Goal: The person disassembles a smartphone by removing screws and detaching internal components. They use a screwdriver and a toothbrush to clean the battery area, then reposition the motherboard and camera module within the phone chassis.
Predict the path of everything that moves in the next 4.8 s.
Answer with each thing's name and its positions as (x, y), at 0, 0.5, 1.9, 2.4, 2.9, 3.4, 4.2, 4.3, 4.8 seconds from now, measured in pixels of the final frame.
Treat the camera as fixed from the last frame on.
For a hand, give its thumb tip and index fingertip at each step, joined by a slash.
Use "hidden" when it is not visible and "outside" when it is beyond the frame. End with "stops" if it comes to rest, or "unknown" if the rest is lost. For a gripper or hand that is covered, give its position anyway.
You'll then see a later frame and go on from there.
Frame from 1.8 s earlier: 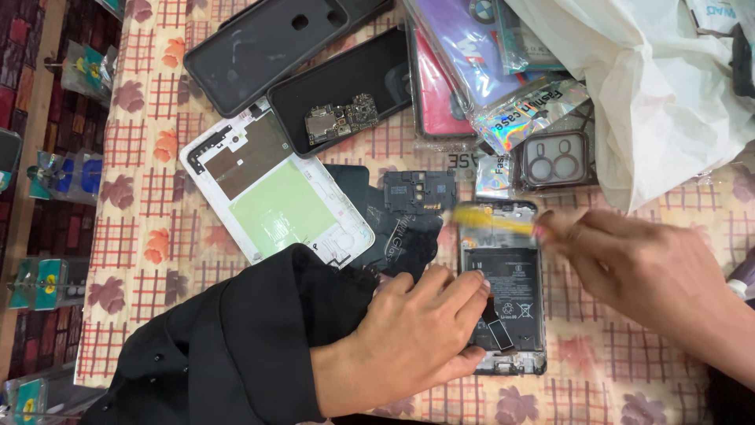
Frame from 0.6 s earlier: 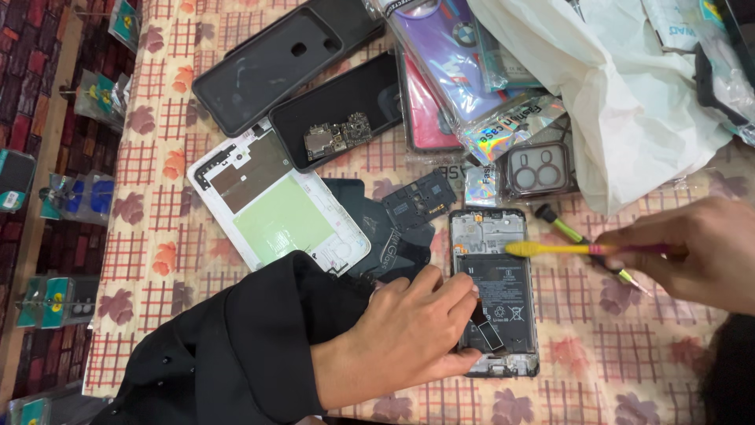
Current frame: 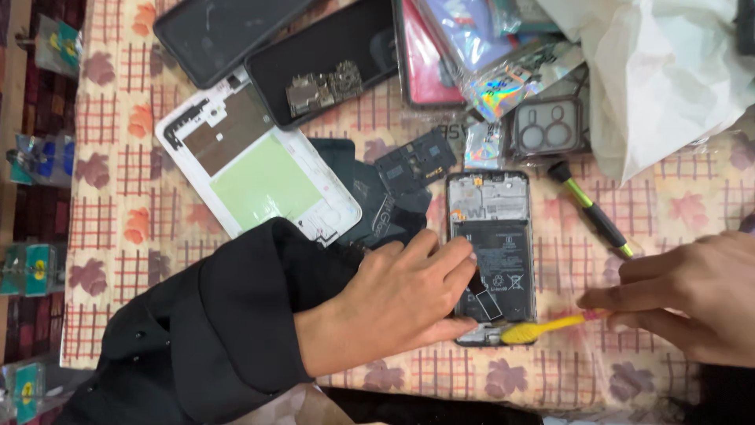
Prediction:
yellow and pink toothbrush: (578, 319) (558, 325) (520, 323) (542, 222) (537, 219) (549, 195) (593, 196) (594, 204) (586, 206)
right hand: (618, 327)/(574, 305) (599, 330)/(557, 321) (552, 335)/(524, 315) (587, 251)/(545, 205) (590, 247)/(551, 234) (605, 230)/(572, 195) (648, 215)/(607, 187) (641, 222)/(604, 204) (652, 244)/(603, 223)

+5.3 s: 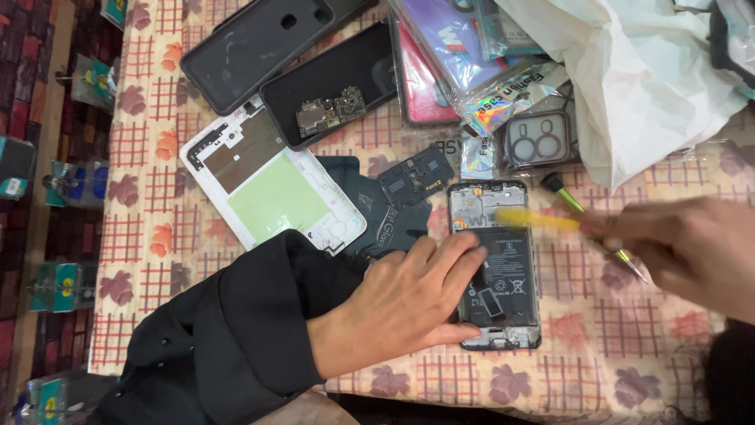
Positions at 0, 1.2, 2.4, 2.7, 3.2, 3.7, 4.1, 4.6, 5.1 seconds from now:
yellow and pink toothbrush: (572, 224) (610, 227) (714, 151) (722, 132) (704, 143) stops
black plastic motherboard cover: (415, 177) (415, 177) (415, 177) (423, 187) (486, 195) (503, 183) (389, 124) (353, 152) (353, 152)
left hand: (473, 341)/(468, 250) (472, 340)/(484, 220) (432, 230)/(425, 174) (422, 216)/(412, 163) (470, 238)/(475, 188) (485, 216)/(488, 184) (378, 159)/(366, 118) (351, 151)/(336, 111) (235, 245)/(214, 110)
right hand: (621, 242)/(579, 234) (638, 243)/(595, 234) (717, 162)/(706, 140) (691, 152)/(719, 126) (610, 221)/(621, 223) (505, 274)/(482, 240) (489, 317)/(463, 284) (579, 223)/(583, 200) (730, 227)/(712, 213)

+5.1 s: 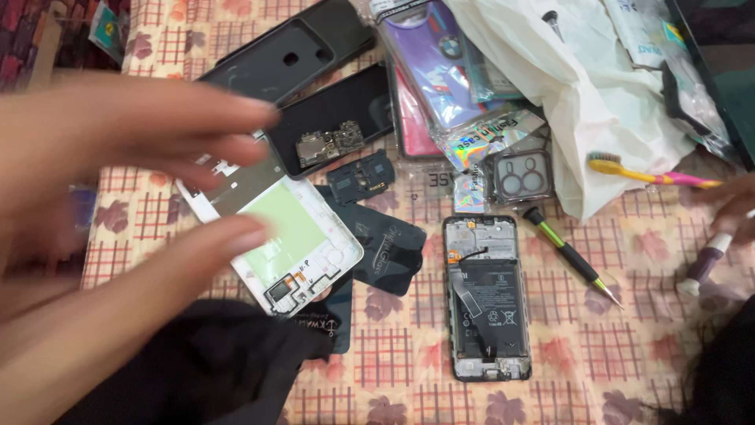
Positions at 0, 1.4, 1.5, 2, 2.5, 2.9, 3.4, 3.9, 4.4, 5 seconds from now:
phone motherboard: (329, 143) (329, 143) (329, 143) (332, 149) (444, 196) (479, 236) (477, 241) stops
left hand: (279, 254)/(268, 139) (331, 238)/(324, 180) (331, 214)/(318, 176) (335, 169)/(317, 142) (432, 234)/(438, 172) (471, 277)/(471, 220) (462, 268)/(464, 228) (465, 260)/(463, 226) (461, 251)/(465, 225) (455, 261)/(466, 225)
right hand: (671, 259)/(655, 247) (518, 251)/(527, 238) (521, 248)/(524, 235) (517, 252)/(522, 239) (521, 253)/(520, 240) (522, 256)/(518, 241) (521, 264)/(515, 250) (506, 281)/(491, 250) (477, 365)/(460, 313) (487, 324)/(468, 313)

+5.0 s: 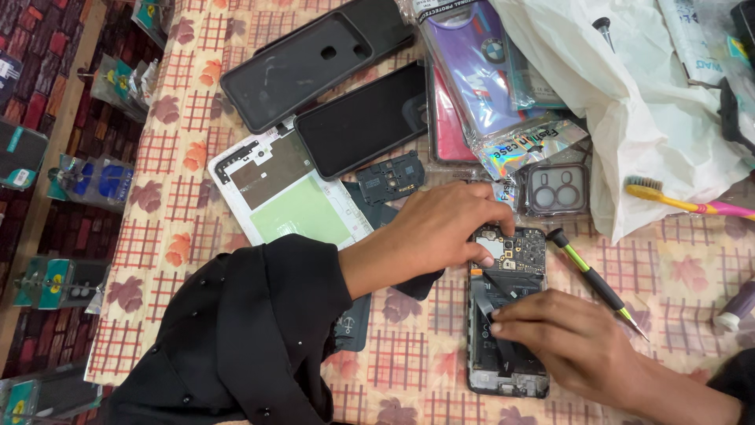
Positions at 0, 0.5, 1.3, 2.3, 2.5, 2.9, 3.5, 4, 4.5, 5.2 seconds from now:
left hand: (490, 269)/(506, 232) (492, 264)/(499, 240) (518, 284)/(505, 236) (513, 259)/(503, 235) (521, 262)/(500, 233) (528, 265)/(502, 236) (519, 270)/(503, 233) (518, 261)/(515, 213) (485, 267)/(504, 209) (490, 270)/(498, 222)
right hand: (519, 339)/(501, 326) (542, 313)/(522, 297) (547, 287)/(533, 266) (545, 289)/(530, 274) (545, 288)/(535, 275) (546, 319)/(524, 311) (531, 332)/(505, 318) (509, 344)/(489, 321) (514, 337)/(489, 313) (509, 333)/(488, 312)

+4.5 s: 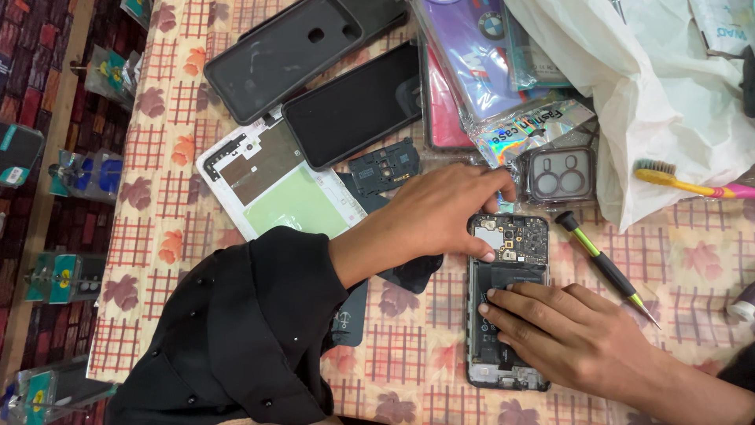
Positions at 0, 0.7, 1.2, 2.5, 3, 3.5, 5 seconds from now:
black plastic motherboard cover: (385, 166) (385, 166) (385, 166) hidden (491, 172) (488, 167) (521, 223)
black and green screwdriver: (605, 266) (605, 266) (605, 266) (607, 255) (636, 235) (659, 253) (749, 214)
left hand: (485, 259)/(504, 198) (490, 262)/(498, 212) (480, 253)/(491, 210) (417, 166)/(446, 134) (484, 183)/(506, 138) (480, 171)/(504, 128) (506, 225)/(511, 201)
right hand: (515, 331)/(488, 307) (510, 327)/(487, 305) (520, 331)/(491, 307) (579, 253)/(599, 213) (655, 226)/(690, 184) (664, 256)/(720, 236) (711, 214)/(741, 204)

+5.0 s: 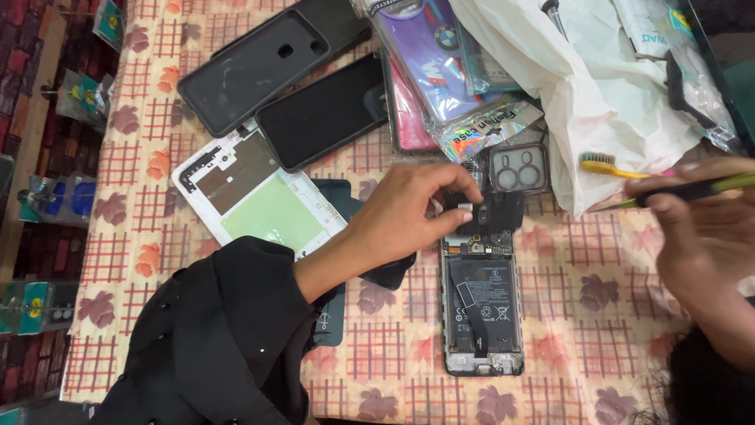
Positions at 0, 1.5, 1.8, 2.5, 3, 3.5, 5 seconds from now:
black plastic motherboard cover: (486, 214) (480, 227) stops
black and green screwdriver: (684, 191) (550, 282) (543, 290) (514, 284) (525, 273) (521, 281) (640, 196)
left hand: (470, 215)/(474, 193) (452, 251)/(464, 222) (461, 258)/(470, 228) (462, 257)/(470, 201) (384, 159)/(383, 131) (356, 147)/(351, 118) (462, 255)/(484, 197)
right hand: (654, 194)/(677, 183) (559, 267)/(545, 296) (545, 278)/(535, 305) (534, 272)/(514, 256) (545, 256)/(531, 251) (533, 270)/(522, 258) (628, 191)/(627, 168)

